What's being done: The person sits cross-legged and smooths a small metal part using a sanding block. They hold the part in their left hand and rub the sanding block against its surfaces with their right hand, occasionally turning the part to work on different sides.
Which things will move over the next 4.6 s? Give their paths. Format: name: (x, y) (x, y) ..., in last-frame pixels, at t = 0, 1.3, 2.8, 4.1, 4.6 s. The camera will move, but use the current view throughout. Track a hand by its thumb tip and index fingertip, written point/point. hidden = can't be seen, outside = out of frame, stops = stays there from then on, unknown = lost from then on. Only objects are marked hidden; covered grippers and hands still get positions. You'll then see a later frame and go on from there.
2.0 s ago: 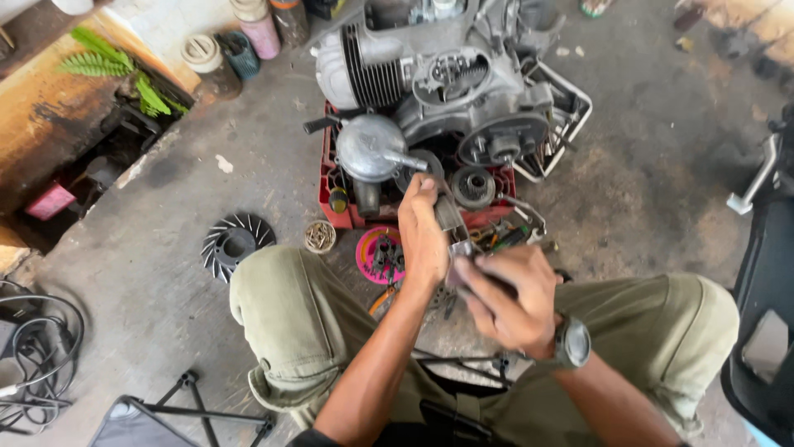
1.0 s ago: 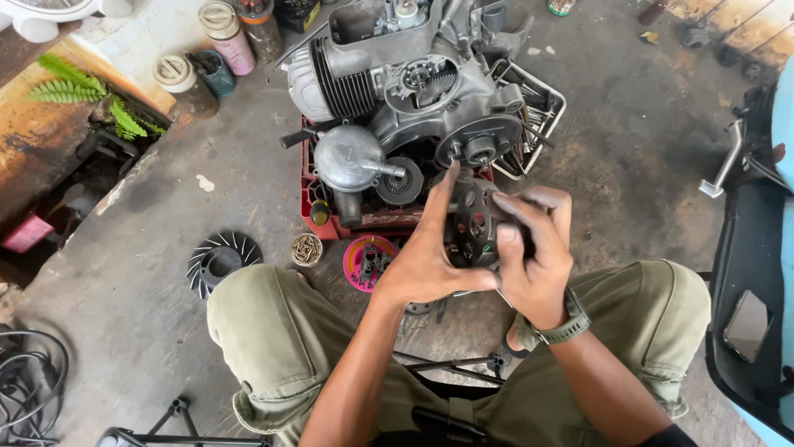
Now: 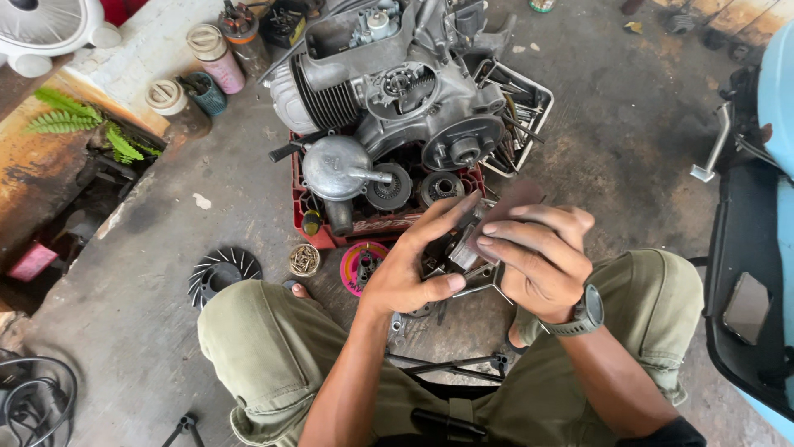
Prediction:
reddish-brown folded sandpaper: (509, 216) (506, 240) (498, 241) stops
left hand: (464, 289)/(475, 198) (472, 302)/(478, 207) (484, 295)/(482, 213) stops
right hand: (501, 241)/(482, 249) (495, 320)/(469, 285) (501, 249)/(473, 261) (514, 235)/(487, 245) (506, 248)/(485, 252)

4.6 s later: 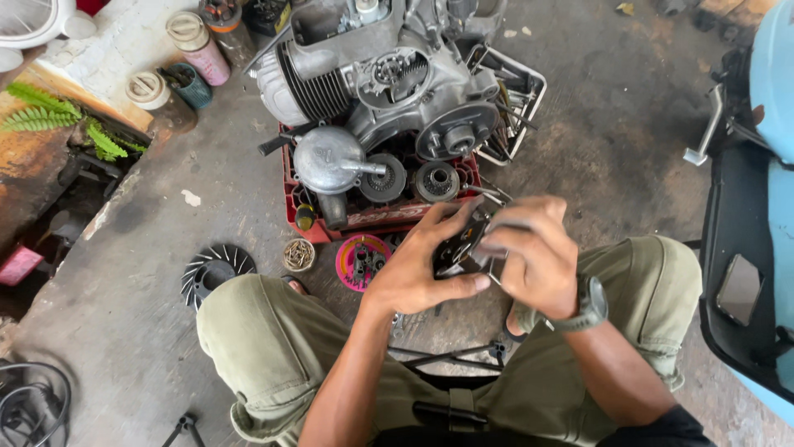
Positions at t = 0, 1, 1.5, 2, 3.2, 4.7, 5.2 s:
reddish-brown folded sandpaper: (501, 232) (507, 241) (515, 214) (509, 224) (503, 215) (511, 217) (516, 217)
left hand: (488, 290)/(480, 202) (474, 288)/(474, 191) (470, 283)/(466, 188) (478, 278)/(471, 186) (482, 292)/(483, 198) (496, 286)/(491, 207) (496, 286)/(492, 212)
right hand: (508, 240)/(486, 243) (490, 258)/(490, 229) (489, 255)/(469, 258) (500, 230)/(482, 228) (501, 263)/(467, 261) (510, 241)/(484, 241) (506, 269)/(486, 252)

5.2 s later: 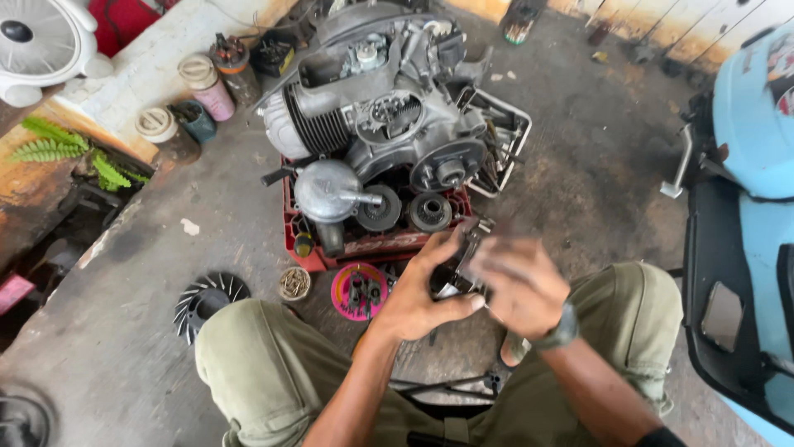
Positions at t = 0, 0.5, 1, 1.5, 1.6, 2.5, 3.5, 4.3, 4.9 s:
round metal clutch assembly: (458, 264) (454, 264) (455, 267) (456, 269) (459, 270) (456, 272) (461, 280) (439, 241) (424, 251)
reddish-brown folded sandpaper: (501, 242) (497, 242) (497, 247) (499, 248) (509, 235) (496, 247) (526, 238) (478, 281) (465, 296)
left hand: (484, 306)/(479, 238) (479, 306)/(474, 236) (481, 309)/(476, 234) (482, 315)/(480, 235) (487, 316)/(481, 234) (483, 319)/(478, 226) (483, 330)/(482, 233) (476, 290)/(408, 197) (456, 278)/(415, 222)
right hand: (493, 290)/(475, 275) (486, 280)/(467, 278) (484, 311)/(466, 291) (492, 343)/(470, 296) (498, 260)/(484, 265) (484, 308)/(467, 294) (504, 284)/(486, 262) (454, 293)/(459, 266) (441, 303)/(444, 283)

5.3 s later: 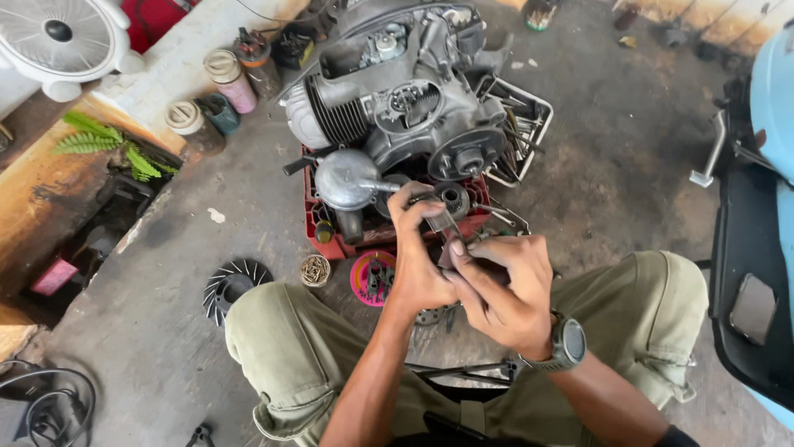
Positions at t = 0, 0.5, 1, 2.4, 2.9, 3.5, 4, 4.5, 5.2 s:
round metal clutch assembly: (437, 230) (447, 237) (460, 242) (478, 247) (480, 247) (459, 249) (438, 239) (437, 243) (427, 238)
reddish-brown folded sandpaper: (471, 262) (480, 268) (503, 233) (513, 247) (547, 271) (502, 263) (477, 281) (471, 287) (460, 288)
left hand: (466, 242)/(439, 208) (471, 257)/(453, 216) (499, 289)/(453, 209) (468, 233)/(486, 189) (458, 260)/(478, 200) (439, 223)/(454, 195) (417, 217)/(423, 200) (419, 221)/(420, 204) (408, 215)/(404, 197)
right hand: (454, 267)/(452, 252) (460, 271)/(455, 254) (491, 241)/(480, 209) (484, 269)/(503, 207) (528, 278)/(549, 239) (504, 271)/(482, 241) (455, 288)/(475, 258) (453, 286)/(460, 268) (448, 296)/(442, 276)

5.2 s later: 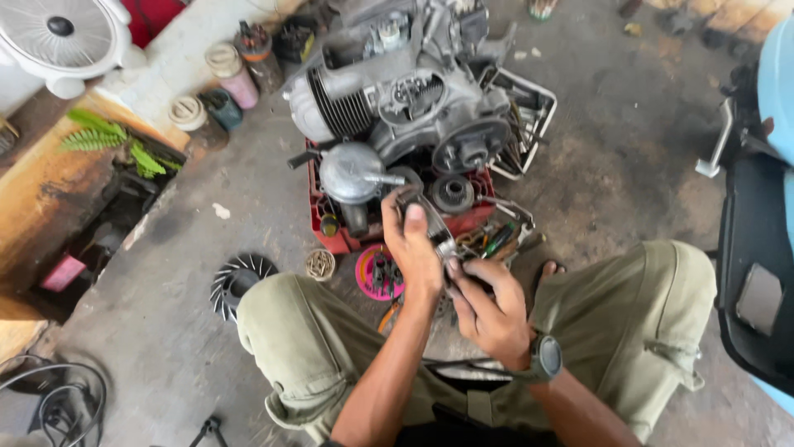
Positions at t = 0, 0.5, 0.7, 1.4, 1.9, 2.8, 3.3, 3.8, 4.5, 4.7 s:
reddish-brown folded sandpaper: (465, 277) (457, 275) (457, 278) (462, 277) (460, 274) (453, 260) (454, 264) (453, 261) (456, 256) (453, 271)
left hand: (413, 206)/(409, 188) (410, 205)/(408, 188) (416, 206)/(410, 188) (413, 206)/(413, 191) (410, 204)/(413, 190) (410, 205)/(411, 192) (411, 205)/(414, 193) (406, 207)/(410, 195) (405, 204)/(415, 195) (389, 205)/(398, 192)
right hand: (454, 285)/(448, 265) (444, 284)/(440, 270) (446, 277)/(442, 263) (453, 286)/(448, 275) (449, 284)/(449, 275) (444, 275)/(441, 267) (446, 275)/(443, 262) (446, 272)/(446, 263) (450, 265)/(445, 253) (448, 277)/(444, 267)

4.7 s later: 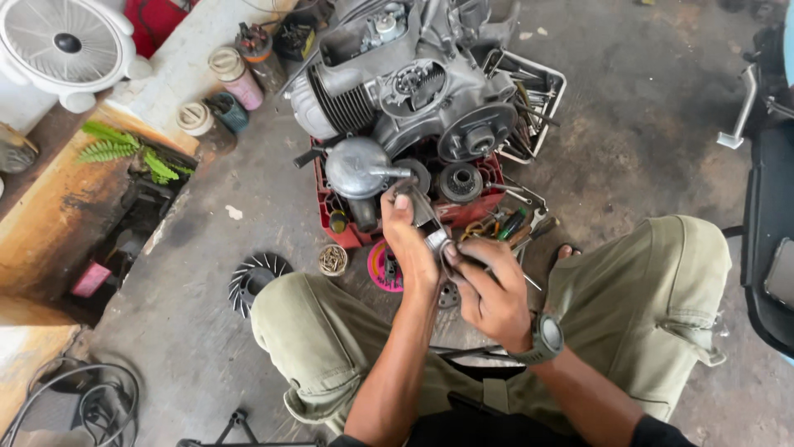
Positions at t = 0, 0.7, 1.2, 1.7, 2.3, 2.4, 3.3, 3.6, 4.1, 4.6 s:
reddish-brown folded sandpaper: (459, 262) (455, 256) (462, 262) (462, 260) (460, 258) (456, 246) (457, 262) stops
left hand: (392, 198)/(401, 184) (401, 196)/(400, 183) (409, 196)/(406, 178) (407, 201)/(412, 185) (402, 199)/(412, 183) stops

